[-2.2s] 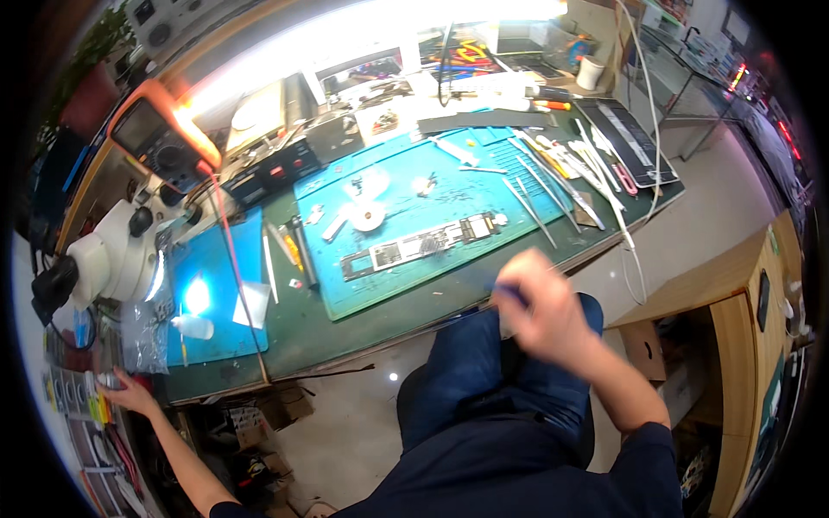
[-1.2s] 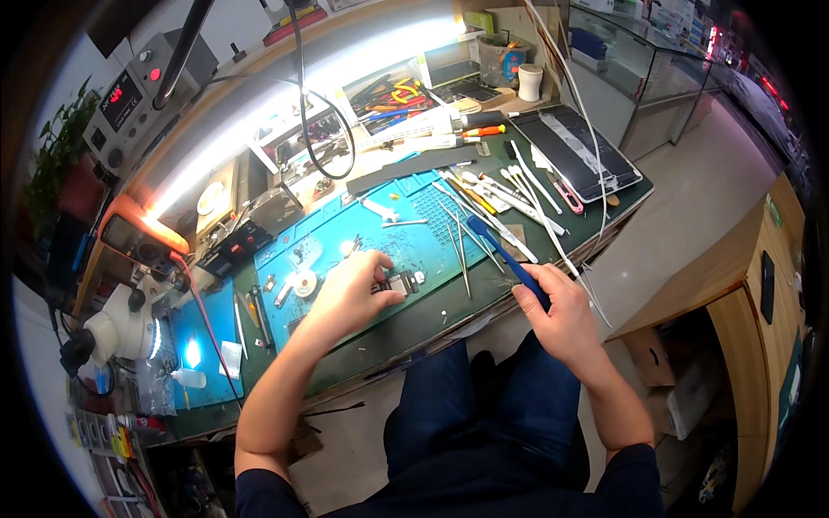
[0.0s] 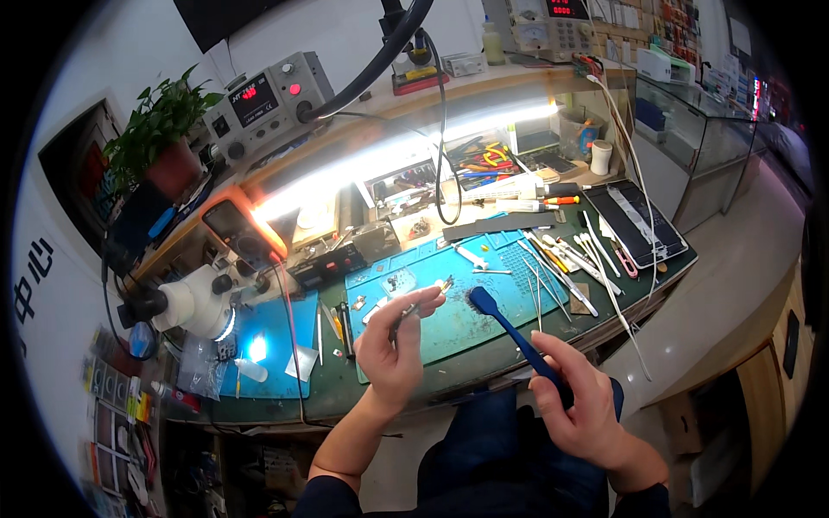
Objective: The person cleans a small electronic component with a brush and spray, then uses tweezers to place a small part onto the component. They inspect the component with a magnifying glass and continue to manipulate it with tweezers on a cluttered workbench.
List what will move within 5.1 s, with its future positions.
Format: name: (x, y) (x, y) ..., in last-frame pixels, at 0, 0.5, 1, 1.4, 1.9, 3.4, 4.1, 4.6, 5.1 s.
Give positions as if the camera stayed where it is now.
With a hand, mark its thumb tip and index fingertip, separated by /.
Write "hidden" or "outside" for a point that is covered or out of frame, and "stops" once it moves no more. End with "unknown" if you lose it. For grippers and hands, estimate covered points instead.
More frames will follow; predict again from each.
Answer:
blue cleaning brush: (518, 339) (507, 357) (506, 365) (506, 358) (507, 365) (519, 383) (550, 397) (629, 263) (575, 265)
long narrow circuit board: (414, 308) (434, 346) (437, 350) (439, 349) (438, 347) (459, 364) (473, 366) (430, 340) (472, 356)
left hand: (415, 316)/(415, 289) (447, 332)/(447, 321) (455, 336)/(454, 322) (456, 333)/(456, 324) (455, 335)/(454, 323) (458, 353)/(464, 345) (471, 358)/(481, 347) (392, 300)/(411, 288) (429, 289)/(440, 285)
right hand: (534, 383)/(536, 333) (542, 405)/(531, 362) (541, 409)/(524, 368) (544, 408)/(523, 369) (552, 410)/(535, 372) (565, 438)/(550, 405) (576, 437)/(568, 406) (636, 297)/(639, 266) (484, 369)/(480, 358)

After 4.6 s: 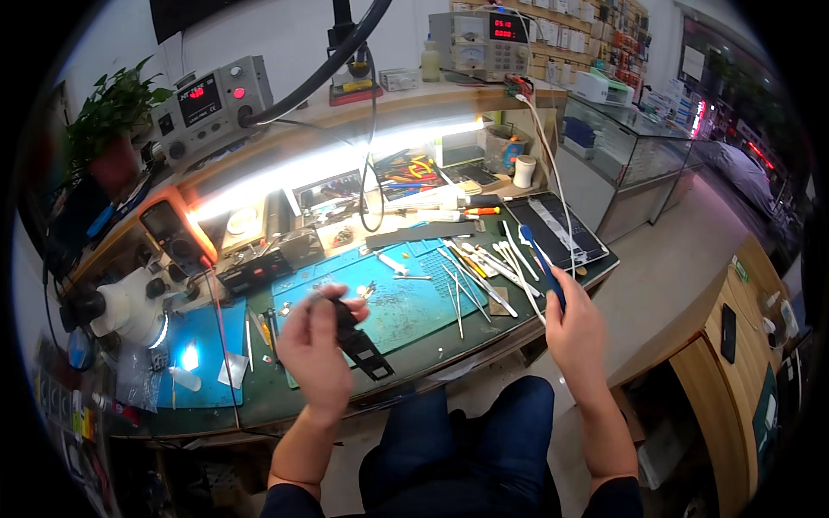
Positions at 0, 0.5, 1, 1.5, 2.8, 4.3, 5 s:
blue cleaning brush: (547, 267) (492, 270) stops
long narrow circuit board: (355, 341) (396, 357) (381, 345) (358, 363) (365, 374) (369, 336) (369, 336)
metal tweezers: (456, 303) (456, 303) (456, 303) (456, 285) (463, 287) stops
left hand: (317, 301)/(335, 290) (353, 294)/(363, 290) (380, 350)/(392, 345) (350, 363)/(353, 352) (332, 384)/(329, 357) (306, 364)/(299, 342) (453, 459)/(473, 459)
right hand: (554, 297)/(556, 268) (409, 369)/(405, 360) (421, 358)/(424, 344) (472, 309)/(478, 306) (410, 387)/(401, 373) (496, 288)/(493, 289) (495, 412)/(501, 397)

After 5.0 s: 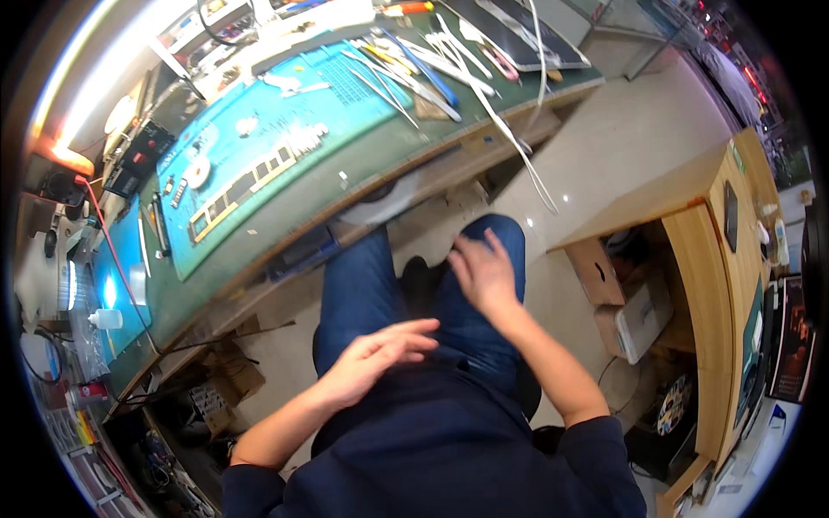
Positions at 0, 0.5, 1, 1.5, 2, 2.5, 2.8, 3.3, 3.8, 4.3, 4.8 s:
thin roll of brown tape: hidden (397, 202) (397, 202) (408, 228) (418, 250) (382, 315) (387, 320) (381, 308) (378, 312) (381, 323) (398, 92)
white and gray toothbrush: (424, 91) (424, 91) (424, 91) (424, 91) (424, 91) (424, 91) (424, 91) (402, 77) (413, 51) (394, 36) (394, 36)
left hand: (396, 336)/(425, 332) (344, 349)/(319, 321) (363, 256)/(347, 219) (370, 197)/(347, 203) (395, 244)/(392, 229) (381, 316)/(386, 304) (393, 328)/(401, 315) (384, 315)/(392, 305) (377, 318)/(384, 307) (355, 319)/(374, 303) (246, 219)/(226, 181)
right hand: (451, 262)/(456, 241) (436, 227)/(438, 216) (390, 180)/(391, 178) (409, 163)/(406, 156) (439, 278)/(441, 270) (406, 125)/(414, 113) (408, 98)/(417, 88) (436, 105)/(430, 92) (438, 80)/(439, 74) (388, 172)/(378, 150) (447, 58)/(444, 59)

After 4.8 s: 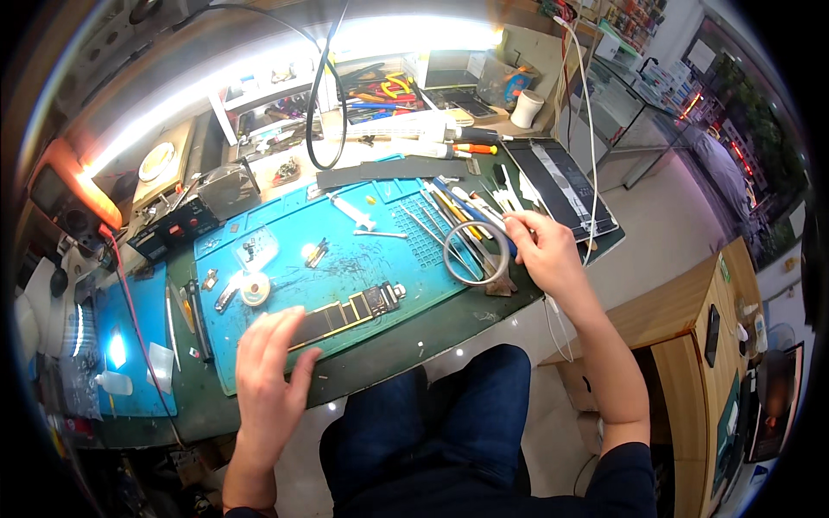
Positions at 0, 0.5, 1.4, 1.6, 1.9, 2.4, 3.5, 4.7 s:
small translucent squeeze bottle: (115, 383) (115, 383) (119, 390) (161, 384) (222, 375) (287, 402) (119, 375) (116, 378)
white and gray toothbrush: (488, 212) (493, 211) (500, 210) (514, 208) (527, 249) (402, 431) (438, 333) (414, 307)
left hand: (311, 356)/(298, 318) (124, 413)/(104, 398) (131, 395)/(105, 378) (178, 401)/(148, 368) (237, 389)/(215, 351) (266, 407)/(280, 381) (121, 376)/(102, 364) (321, 358)/(338, 327)
right hand: (513, 227)/(508, 223) (540, 220)/(534, 200) (508, 225)/(509, 213) (522, 198)/(524, 188) (520, 221)/(501, 204) (420, 420)/(380, 405) (474, 352)/(458, 320) (477, 322)/(450, 303)

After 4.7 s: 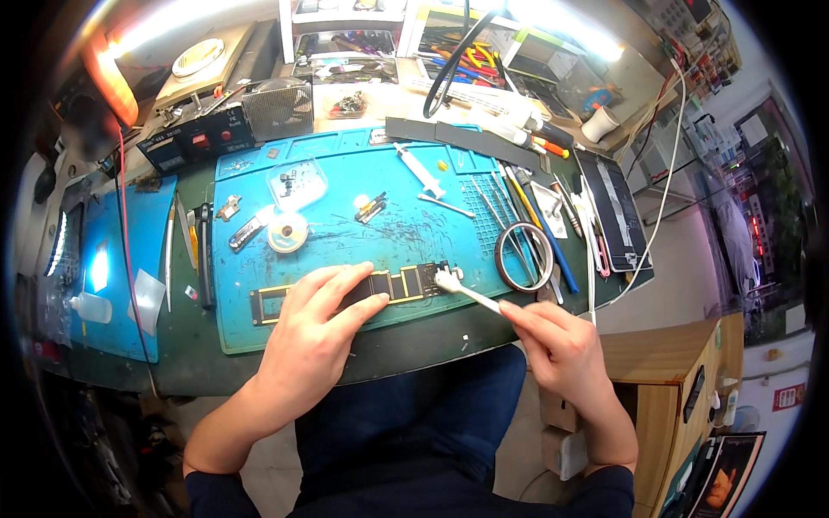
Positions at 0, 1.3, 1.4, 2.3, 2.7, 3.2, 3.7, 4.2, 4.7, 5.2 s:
white and gray toothbrush: (492, 304) (495, 323) (507, 303) (543, 279) (537, 282) (537, 281) (571, 234) (562, 226) stops
left hand: (346, 328)/(378, 298) (346, 327)/(378, 298) (345, 326)/(378, 298) (386, 304)/(425, 277) (378, 307)/(424, 280) (381, 307)/(426, 278) (387, 307)/(427, 278) (377, 311)/(406, 277) stops
right hand: (521, 326)/(504, 301) (528, 328)/(508, 307) (538, 323)/(521, 301) (555, 311)/(548, 286) (547, 316)/(542, 290) (547, 318)/(543, 291) (577, 275)/(577, 243) (470, 309)/(471, 273) (441, 312)/(444, 275) (568, 252)/(578, 244)

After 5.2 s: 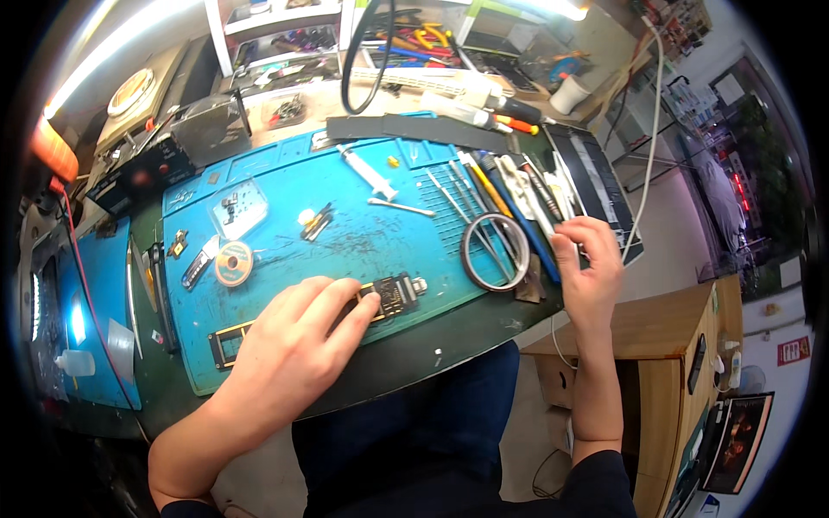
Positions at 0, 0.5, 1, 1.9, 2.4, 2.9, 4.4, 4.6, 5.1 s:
thin roll of brown tape: (495, 253) (495, 253) (495, 253) (495, 253) (495, 253) (495, 253) (495, 253) (489, 249) (522, 258)
white and gray toothbrush: (538, 211) (538, 211) (558, 195) (461, 283) (469, 344) (466, 305) (547, 222) stops
left hand: (343, 334)/(367, 301) (355, 333)/(371, 292) (354, 331)/(369, 297) (357, 334)/(365, 306) (356, 335)/(365, 304) (356, 333)/(365, 304) (337, 319)/(351, 277) (337, 321)/(349, 278) (250, 376)/(245, 358)
right hand: (546, 240)/(556, 229) (531, 238)/(536, 218) (561, 221)/(557, 201) (494, 309)/(469, 287) (509, 334)/(477, 319) (508, 322)/(486, 303) (494, 303)/(498, 274) (500, 290)/(498, 279) (525, 297)/(529, 288)

